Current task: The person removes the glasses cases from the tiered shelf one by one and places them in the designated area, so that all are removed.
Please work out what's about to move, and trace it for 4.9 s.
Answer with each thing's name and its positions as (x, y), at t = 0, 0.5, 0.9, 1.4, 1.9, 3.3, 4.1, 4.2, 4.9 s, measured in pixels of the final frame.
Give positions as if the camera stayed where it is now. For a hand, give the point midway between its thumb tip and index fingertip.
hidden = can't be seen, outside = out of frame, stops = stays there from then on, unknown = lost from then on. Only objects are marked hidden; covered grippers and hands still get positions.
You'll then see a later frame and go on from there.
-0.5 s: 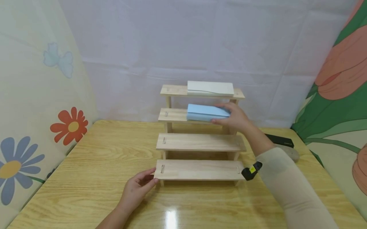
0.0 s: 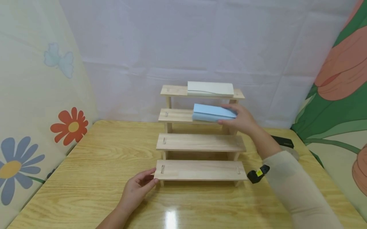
light blue glasses case: (216, 114) (223, 114) (229, 114) (240, 114) (250, 116) (278, 128) (282, 145) (283, 148) (280, 160)
right hand: (207, 113) (215, 114) (221, 114) (232, 114) (242, 115) (269, 129) (274, 146) (274, 149) (271, 160)

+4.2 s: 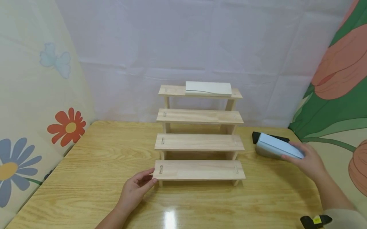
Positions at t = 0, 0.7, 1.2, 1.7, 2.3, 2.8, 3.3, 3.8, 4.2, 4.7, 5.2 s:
light blue glasses case: (280, 147) (278, 159) (277, 164) (277, 165) (278, 165) (280, 166) (280, 164) (280, 162) (280, 159) stops
right hand: (272, 148) (269, 159) (268, 163) (268, 165) (267, 166) (273, 165) (275, 163) (277, 160) (279, 157) unknown

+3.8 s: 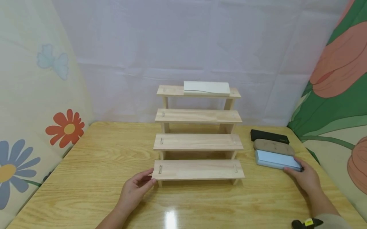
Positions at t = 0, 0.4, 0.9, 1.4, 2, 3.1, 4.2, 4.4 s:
light blue glasses case: (278, 160) (278, 157) (278, 156) (278, 155) (272, 153) stops

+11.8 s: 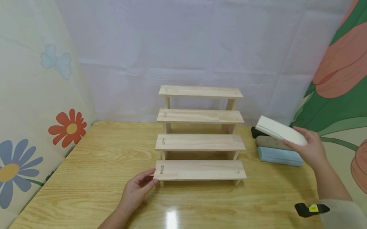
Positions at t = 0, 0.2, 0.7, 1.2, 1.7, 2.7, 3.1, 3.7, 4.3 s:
white glasses case: (281, 132) (281, 136) (282, 144) (282, 155) (283, 163) (284, 172) (284, 173) (285, 173) hidden
right hand: (275, 133) (275, 137) (276, 146) (276, 155) (277, 163) (277, 169) stops

